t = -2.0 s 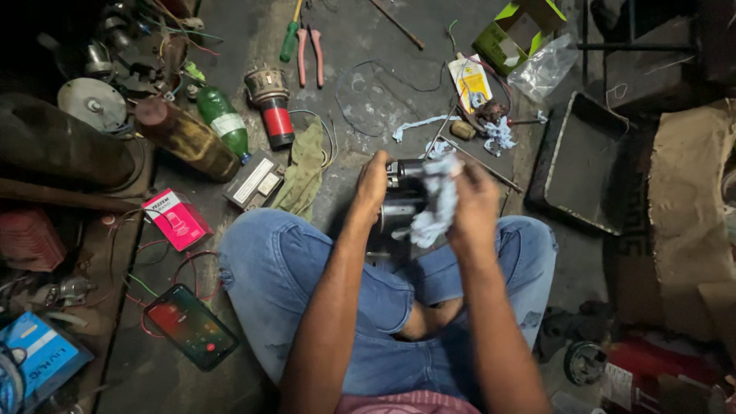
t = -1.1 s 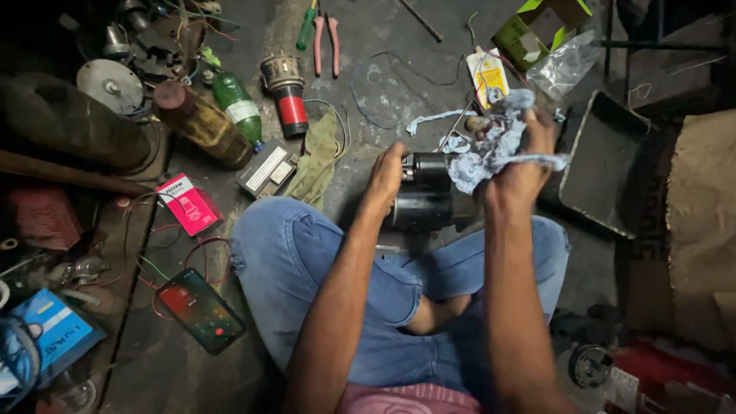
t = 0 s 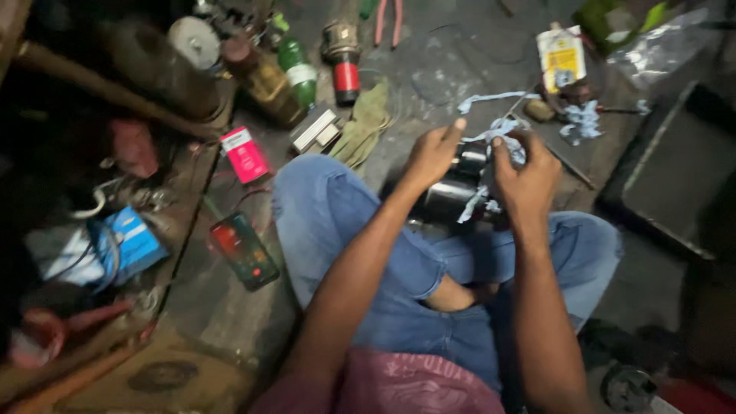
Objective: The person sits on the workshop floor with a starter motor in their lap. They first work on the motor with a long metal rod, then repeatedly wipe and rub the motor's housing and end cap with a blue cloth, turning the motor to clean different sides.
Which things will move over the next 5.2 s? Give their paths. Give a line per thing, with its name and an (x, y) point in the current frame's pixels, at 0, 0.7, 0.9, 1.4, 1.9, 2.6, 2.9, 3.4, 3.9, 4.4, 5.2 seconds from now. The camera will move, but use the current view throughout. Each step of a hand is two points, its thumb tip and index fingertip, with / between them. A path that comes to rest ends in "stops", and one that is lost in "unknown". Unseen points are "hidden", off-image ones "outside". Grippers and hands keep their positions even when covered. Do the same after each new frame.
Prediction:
black and silver starter motor: (460, 184) (480, 190) (502, 188) (493, 190) (471, 194) (473, 197) (469, 200) (475, 195) (487, 193) (485, 191) (479, 191)
light blue cleaning cloth: (497, 155) (534, 214) (562, 207) (542, 197) (486, 159) (489, 157) (492, 166) (479, 158) (514, 185) stops
left hand: (462, 122)/(456, 141) (490, 127)/(459, 145) (506, 142)/(471, 148) (483, 124)/(476, 145) (472, 121)/(470, 142) (469, 126)/(468, 149) (466, 123)/(465, 149) (462, 128)/(464, 150) (473, 131)/(472, 153) (469, 133)/(473, 153) (471, 125)/(477, 144)
right hand: (503, 143)/(515, 137) (556, 189)/(542, 188) (586, 190)/(572, 181) (568, 180)/(565, 170) (481, 165)/(500, 147) (490, 159)/(506, 143) (479, 202)/(496, 174) (489, 151)/(496, 158) (521, 190)/(529, 173) (521, 208)/(524, 185) (508, 202)/(518, 182)

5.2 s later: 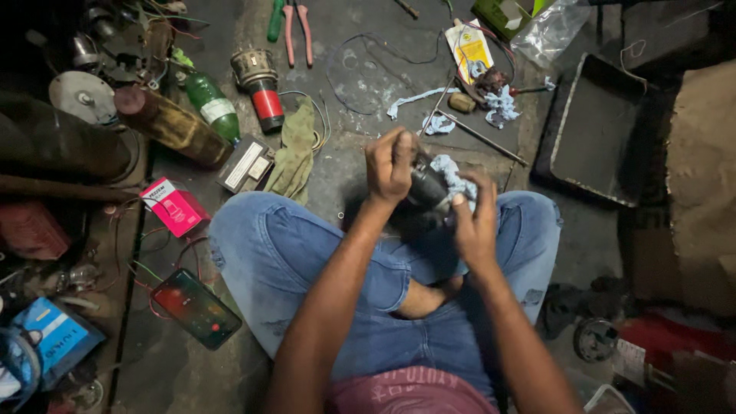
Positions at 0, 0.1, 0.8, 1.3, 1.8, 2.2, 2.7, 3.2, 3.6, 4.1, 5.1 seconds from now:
black and silver starter motor: (427, 193) (421, 189) (403, 184) (405, 183) (398, 174) (399, 178) (400, 181) (404, 173) stops
light blue cleaning cloth: (454, 181) (448, 182) (423, 170) (425, 186) (417, 166) (400, 150) (402, 160) (410, 185) (409, 175) (388, 143) (410, 167)
left hand: (404, 132)/(414, 148) (395, 126)/(409, 142) (355, 129)/(374, 155) (355, 129)/(375, 157) (341, 126)/(364, 143) (381, 123)/(376, 146) (377, 121)/(371, 141) (374, 123)/(371, 144) (373, 122)/(368, 142) (371, 120)/(366, 141) (372, 120)/(368, 134)
right hand: (456, 197)/(460, 176) (447, 201)/(455, 182) (421, 194)/(420, 169) (433, 199)/(432, 176) (421, 172)/(427, 154) (411, 143)/(413, 122) (414, 169)/(412, 144) (426, 197)/(423, 176) (422, 182)/(419, 162) (398, 132)/(398, 115) (428, 162)/(434, 155)

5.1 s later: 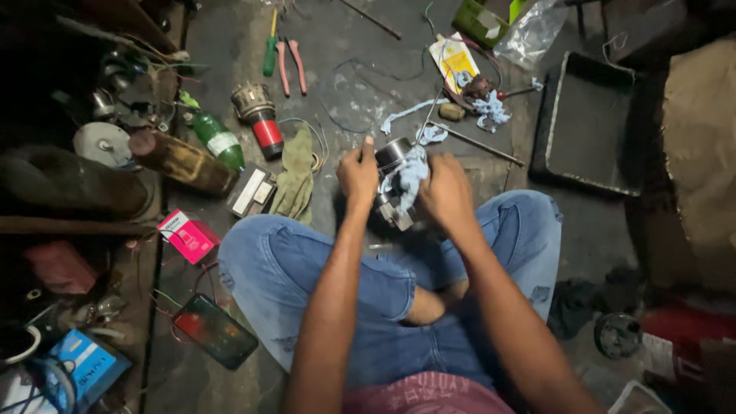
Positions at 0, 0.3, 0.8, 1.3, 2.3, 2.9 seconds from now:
light blue cleaning cloth: (409, 178) (402, 176) (426, 168) (426, 185) (413, 185) (506, 181)
left hand: (369, 138)/(367, 151) (354, 138)/(364, 157) (342, 137)/(367, 158) (342, 138)/(366, 159) (332, 133)/(351, 152) (326, 143)/(350, 158)
right hand: (426, 172)/(431, 164) (407, 151)/(420, 147) (388, 178)/(389, 143) (407, 211)/(412, 179) (408, 186)/(419, 164) (528, 181)/(529, 169)

